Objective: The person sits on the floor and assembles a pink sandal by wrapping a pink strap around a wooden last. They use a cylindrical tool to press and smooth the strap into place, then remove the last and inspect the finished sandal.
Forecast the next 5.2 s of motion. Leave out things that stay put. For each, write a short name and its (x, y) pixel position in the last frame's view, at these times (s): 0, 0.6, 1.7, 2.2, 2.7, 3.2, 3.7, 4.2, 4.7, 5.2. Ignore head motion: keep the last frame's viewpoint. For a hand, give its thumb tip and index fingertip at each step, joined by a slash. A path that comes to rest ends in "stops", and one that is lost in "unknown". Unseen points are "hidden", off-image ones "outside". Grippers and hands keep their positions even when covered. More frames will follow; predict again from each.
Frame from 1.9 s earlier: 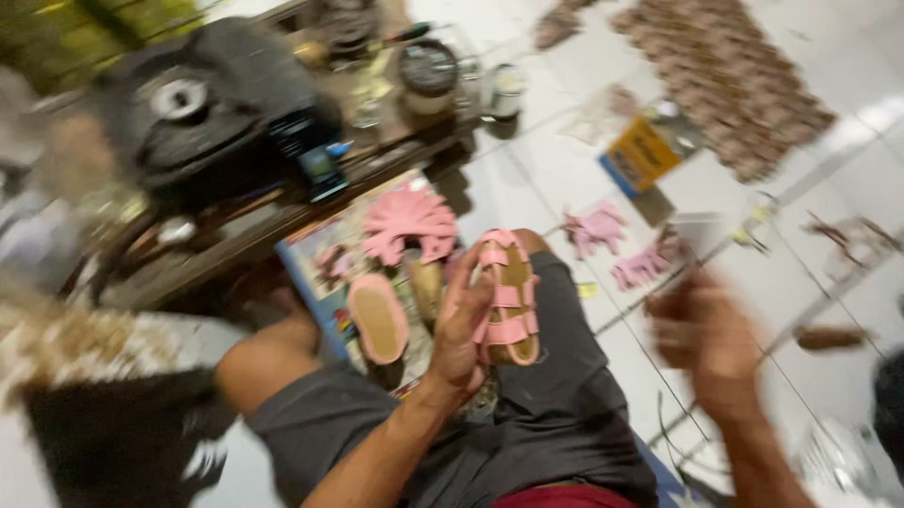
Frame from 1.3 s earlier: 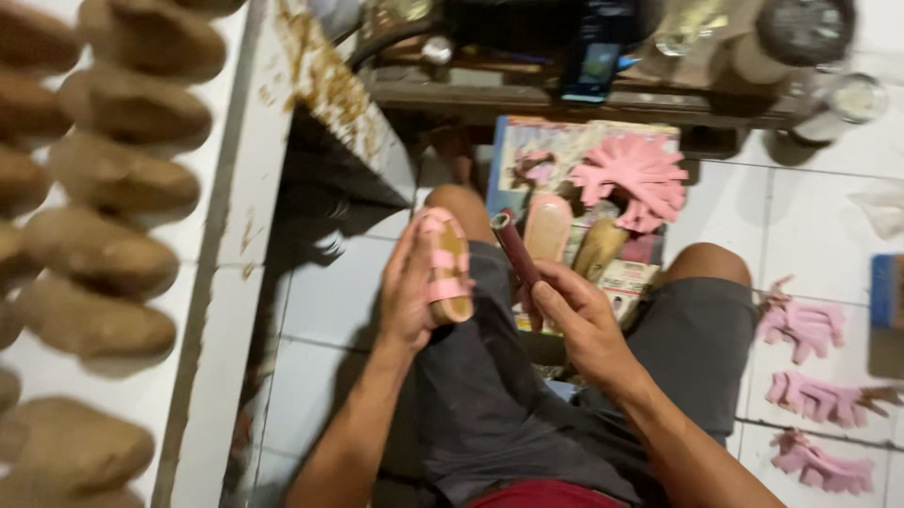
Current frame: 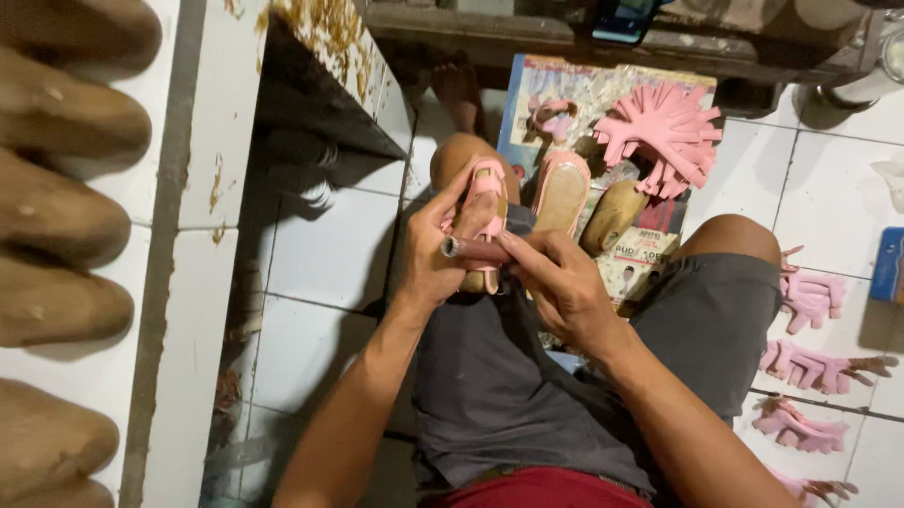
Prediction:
pink strappy sandal on a last: (483, 226) (479, 228) (481, 233) (472, 242) (466, 237) (471, 240) (476, 250) (481, 252) (488, 256) (477, 258)
maroon cylindrical metal tool: (483, 251) (534, 277) (485, 212) (562, 209) (500, 239) (486, 236) (579, 204) (543, 239) (537, 245) (490, 245)
left hand: (485, 201)/(482, 165) (485, 203)/(478, 161) (467, 201)/(476, 170) (497, 267)/(484, 177) (442, 178)/(488, 185) (447, 170)/(489, 196) (502, 249)/(501, 190) (513, 276)/(512, 214) (517, 279)/(520, 215) (502, 279)/(513, 215)
right hand: (530, 274)/(519, 242) (557, 289)/(547, 254) (522, 249)/(522, 212) (568, 241)/(567, 204) (519, 265)/(517, 224) (506, 262)/(500, 234) (574, 233)/(578, 195) (558, 250)/(552, 217) (554, 260)/(548, 225) (520, 263)/(513, 233)

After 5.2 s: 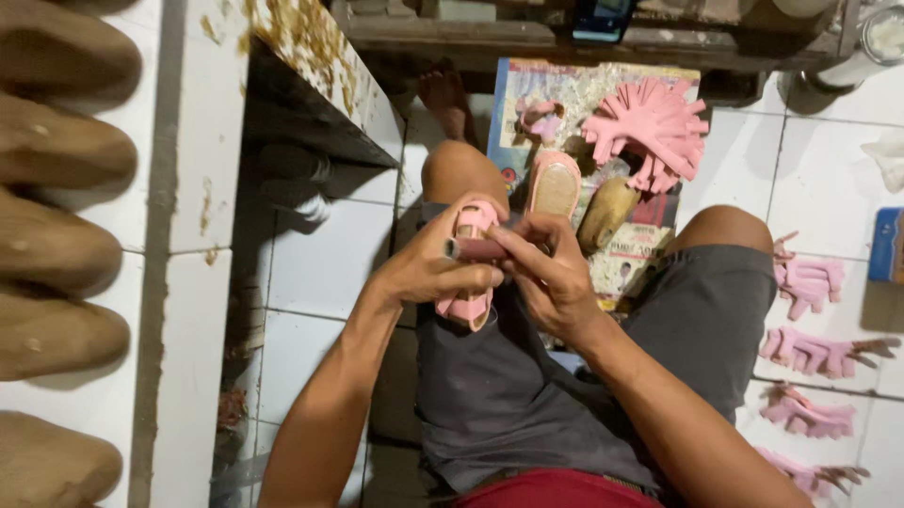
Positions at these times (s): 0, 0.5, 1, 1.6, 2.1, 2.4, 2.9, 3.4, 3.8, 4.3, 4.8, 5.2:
pink strappy sandal on a last: (470, 264) (458, 255) (476, 224) (477, 225) (448, 226) (470, 222) (473, 244) (492, 256) (494, 247) (550, 280) (501, 264) (509, 262)
maroon cylindrical metal tool: (483, 250) (534, 237) (544, 224) (525, 231) (507, 225) (486, 228) (532, 225) (528, 253) (538, 237) (549, 208) (589, 238) (559, 297)
left hand: (497, 283)/(504, 219) (485, 281)/(487, 206) (503, 271)/(500, 190) (503, 269)/(504, 197) (484, 269)/(469, 192) (498, 266)/(488, 185) (500, 270)/(492, 202) (503, 282)/(511, 220) (505, 272)/(508, 206) (624, 359)/(649, 296) (490, 232)/(502, 224) (497, 221)/(508, 216)
right hand: (514, 266)/(505, 237) (539, 249)/(534, 218) (553, 242)/(547, 210) (535, 243)/(525, 213) (517, 237)/(509, 205) (519, 240)/(507, 207) (546, 239)/(539, 206) (549, 264)/(544, 229) (544, 263)/(541, 228) (539, 265)/(535, 241) (595, 263)/(596, 226) (584, 302)/(572, 275)

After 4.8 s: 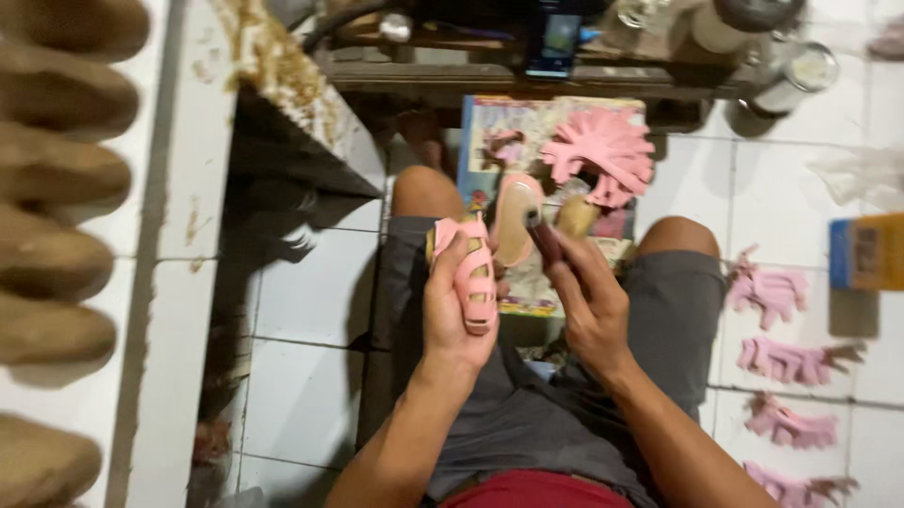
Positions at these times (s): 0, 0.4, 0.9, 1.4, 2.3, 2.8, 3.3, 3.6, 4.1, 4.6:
pink strappy sandal on a last: (469, 274) (476, 271) (469, 269) (439, 256) (424, 246) (428, 252) (429, 258) stops
maroon cylindrical metal tool: (547, 246) (523, 302) (536, 290) (561, 275) (459, 280) (437, 262) (476, 253) (449, 259) (475, 236) (483, 228)
left hand: (457, 244)/(469, 237) (462, 233)/(474, 230) (459, 231)/(469, 225) (423, 222)/(437, 201) (410, 222)/(392, 194) (415, 223)/(412, 198) (419, 224)/(415, 196) (423, 225)/(418, 197) stops
right hand: (554, 269)/(552, 235) (548, 306)/(532, 280) (551, 304)/(542, 277) (570, 297)/(567, 267) (487, 290)/(470, 262) (479, 272)/(461, 246) (500, 262)/(481, 235) (483, 269)/(466, 243) (501, 243)/(483, 214) (503, 243)/(487, 214)

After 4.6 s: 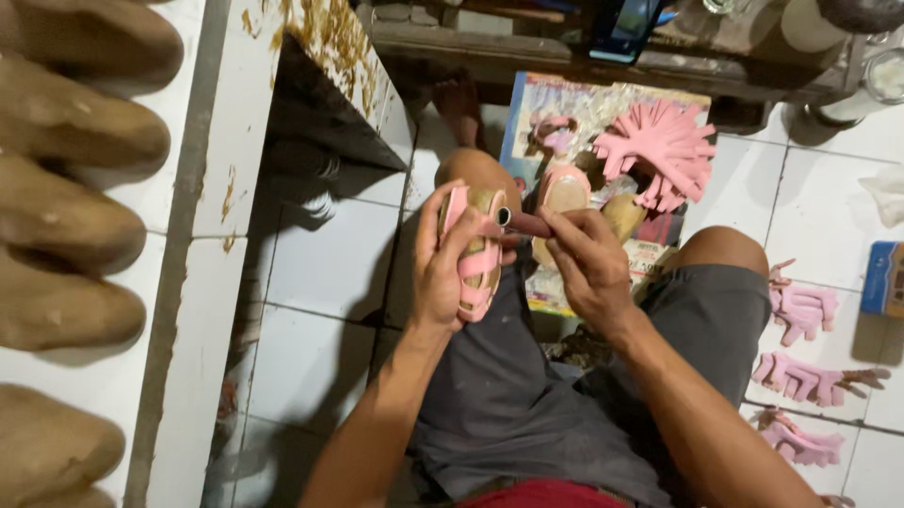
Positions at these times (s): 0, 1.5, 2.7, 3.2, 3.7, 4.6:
pink strappy sandal on a last: (475, 254) (559, 272) (368, 204) (375, 192) stops
maroon cylindrical metal tool: (530, 224) (596, 371) hidden (638, 236) stops
left hand: (468, 218)/(464, 188) (526, 254)/(539, 211) (366, 171)/(344, 180) (374, 165)/(342, 164) (444, 207)/(438, 187) (551, 241)/(546, 180)
right hand: (546, 241)/(536, 209) (592, 299)/(612, 271) (655, 291)/(674, 281) (680, 142)/(709, 116) (609, 48)/(637, 27) (607, 41)/(636, 21)

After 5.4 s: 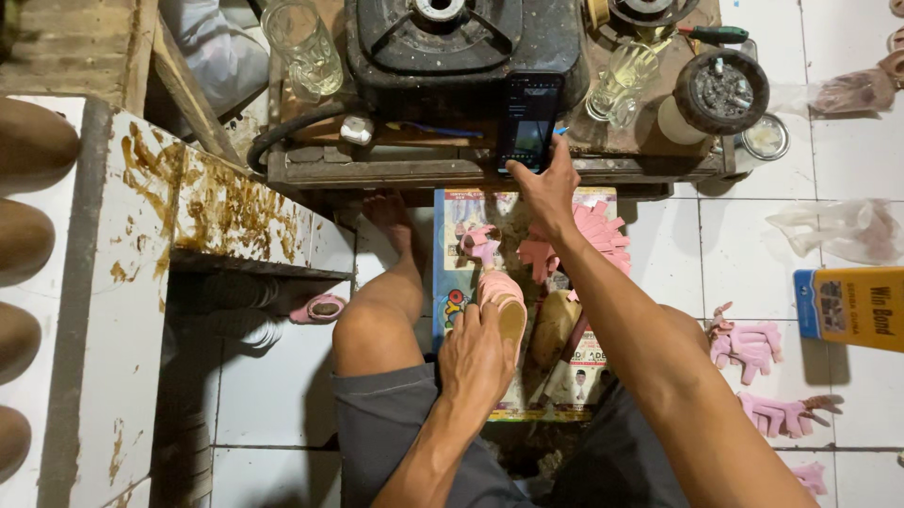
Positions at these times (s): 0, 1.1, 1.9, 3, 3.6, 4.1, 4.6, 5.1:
pink sole with tan insole: (506, 325) (489, 314) (481, 353) (565, 472) (512, 391) (593, 324) (593, 258) (654, 403)
wooden shoe last: (552, 329) (552, 329) (554, 323) (571, 454) (517, 395) (598, 335) (599, 268) (624, 393)
pink multi-strap upper cutout: (582, 240) (582, 240) (582, 240) (582, 240) (582, 240) (588, 216) (714, 229) (665, 359)
left hand: (507, 342)/(494, 311) (492, 310)/(495, 285) (456, 348)/(448, 312) outside/(527, 364) (531, 418)/(475, 329) (619, 368)/(566, 286) (615, 287)/(577, 227) (653, 457)/(588, 321)
right hand: (505, 154)/(539, 124) (516, 165)/(525, 127) (530, 339)/(541, 301) (567, 470)/(599, 424) (574, 357)/(580, 319) (583, 233)/(579, 221) (720, 246)/(736, 237) (612, 418)/(648, 384)

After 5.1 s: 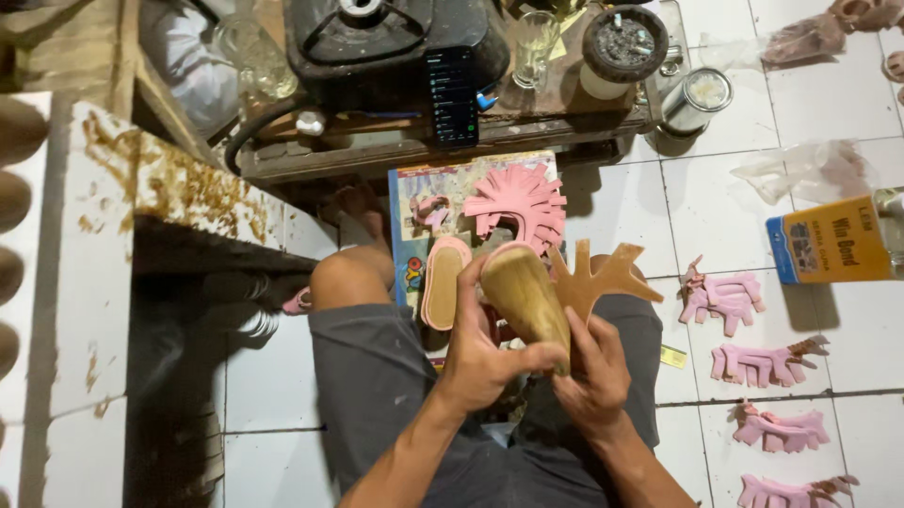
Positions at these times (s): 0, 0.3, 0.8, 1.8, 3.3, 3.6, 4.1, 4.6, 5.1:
pink sole with tan insole: (516, 285) (511, 322) (501, 329) hidden hidden hidden hidden hidden hidden
wooden shoe last: (527, 303) (524, 352) (508, 366) (489, 452) (471, 504) outside outside outside outside
pink multi-strap upper cutout: (589, 286) (591, 309) (576, 320) (465, 387) (473, 455) (478, 493) outside outside outside
left hand: (557, 356)/(503, 253) (559, 414)/(501, 288) (545, 412)/(490, 292) (507, 446)/(510, 345) outside/(489, 458) outside outside outside outside
right hand: (554, 351)/(575, 310) (540, 377)/(573, 342) (536, 388)/(559, 350) (503, 405)/(496, 383) (501, 458)/(489, 427) (498, 497)/(493, 461) outside/(487, 482) outside/(498, 478) outside/(495, 478)

